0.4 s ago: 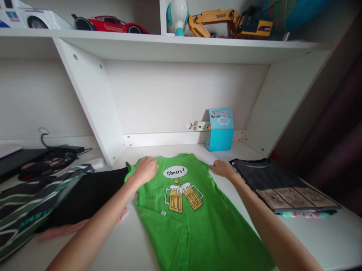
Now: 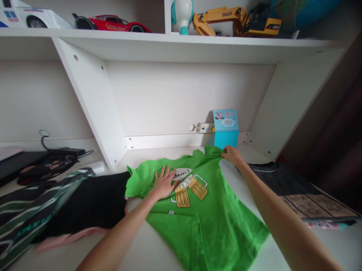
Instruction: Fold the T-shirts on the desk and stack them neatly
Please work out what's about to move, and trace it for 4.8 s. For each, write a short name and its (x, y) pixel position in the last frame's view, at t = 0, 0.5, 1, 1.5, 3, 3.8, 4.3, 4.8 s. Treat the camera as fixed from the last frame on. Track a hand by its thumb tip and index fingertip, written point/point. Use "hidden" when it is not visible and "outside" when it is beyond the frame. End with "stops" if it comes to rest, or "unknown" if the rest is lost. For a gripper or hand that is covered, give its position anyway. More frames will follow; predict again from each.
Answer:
green T-shirt: (198, 207) (193, 209) (198, 213) (194, 219) (194, 208) (209, 218) (214, 209) (202, 214)
left hand: (179, 181)/(175, 169) (179, 181)/(176, 169) (187, 173)/(183, 161) outside (152, 165)/(152, 161) (162, 143)/(160, 142) (180, 158)/(180, 154) (181, 179)/(179, 168)
right hand: (221, 158)/(222, 157) (210, 186)/(205, 174) (231, 244)/(228, 215) (231, 245)/(228, 215) (154, 261)/(152, 239) (200, 248)/(198, 246) (214, 251)/(207, 235) (197, 256)/(187, 224)

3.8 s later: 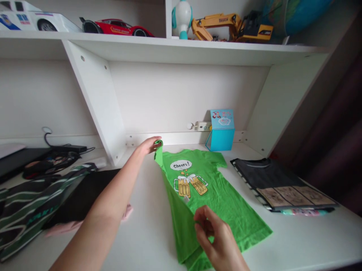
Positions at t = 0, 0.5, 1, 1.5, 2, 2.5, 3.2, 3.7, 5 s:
green T-shirt: (204, 199) (209, 197) (198, 199) (197, 204) (196, 208) (186, 209) (183, 210) (184, 203) (183, 195)
left hand: (162, 139)/(161, 139) (179, 153)/(179, 151) (180, 173)/(178, 163) unknown
right hand: (196, 227)/(194, 225) (208, 231)/(203, 219) (193, 233)/(184, 208) (219, 162)/(221, 161) (201, 149)/(201, 152) (193, 182)/(192, 182) outside/(206, 253) (198, 156)/(194, 155) (186, 153)/(188, 151)

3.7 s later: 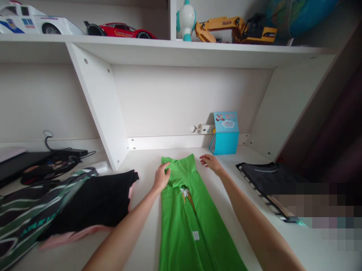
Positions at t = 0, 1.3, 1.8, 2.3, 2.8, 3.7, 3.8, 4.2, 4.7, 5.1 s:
green T-shirt: (189, 211) (187, 202) (188, 207) (190, 213) (191, 220) (191, 220) (192, 224) (185, 185) stops
left hand: (169, 169)/(171, 163) (167, 172)/(170, 168) (169, 174)/(176, 169) (167, 170)/(172, 166) (176, 177)/(176, 168) unknown
right hand: (203, 160)/(198, 159) (189, 157)/(191, 155) (182, 162)/(181, 157) (175, 186)/(174, 184) (181, 218)/(175, 193) unknown

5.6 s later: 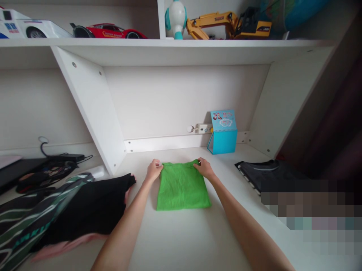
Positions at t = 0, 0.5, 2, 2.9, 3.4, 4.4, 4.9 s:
green T-shirt: (182, 187) (185, 192) (202, 210) (188, 209) (187, 208) hidden outside
left hand: (163, 166)/(161, 163) (168, 172)/(166, 170) (198, 220)/(195, 201) (167, 186)/(165, 190) (164, 180)/(164, 183) (244, 176)/(246, 169) (268, 203)/(256, 184)
right hand: (195, 165)/(196, 162) (194, 171)/(194, 168) (208, 227)/(212, 213) (210, 191)/(213, 193) (207, 184)/(208, 185) (292, 177)/(282, 164) (287, 178)/(284, 167)

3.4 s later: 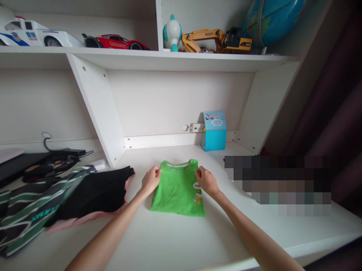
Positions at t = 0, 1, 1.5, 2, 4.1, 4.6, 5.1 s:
green T-shirt: (178, 189) (261, 173) (272, 180) (264, 178) stops
black T-shirt with white lettering: (95, 193) (95, 193) (95, 193) (99, 195) (192, 161) (180, 126) (183, 182)
left hand: (160, 171)/(160, 173) (225, 164)/(227, 159) (245, 187)/(237, 173) (136, 173)/(133, 174) (107, 103)/(108, 110) (120, 115)/(124, 109) (175, 204)/(188, 210)
right hand: (197, 174)/(198, 175) (262, 165)/(256, 155) (264, 169)/(262, 160) unknown

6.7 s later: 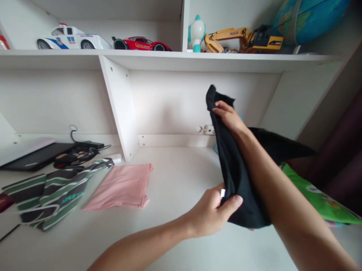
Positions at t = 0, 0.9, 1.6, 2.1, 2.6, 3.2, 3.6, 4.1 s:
black T-shirt with white lettering: (240, 169) (196, 201) (193, 197) (193, 197) (193, 197) (191, 198) (189, 200) (191, 197)
left hand: (243, 198)/(244, 195) (187, 198)/(190, 184) (187, 205)/(190, 187) (182, 182)/(181, 171) (162, 168)/(158, 160) (156, 161)/(151, 156) (153, 159)/(150, 158) (146, 158)/(147, 155)

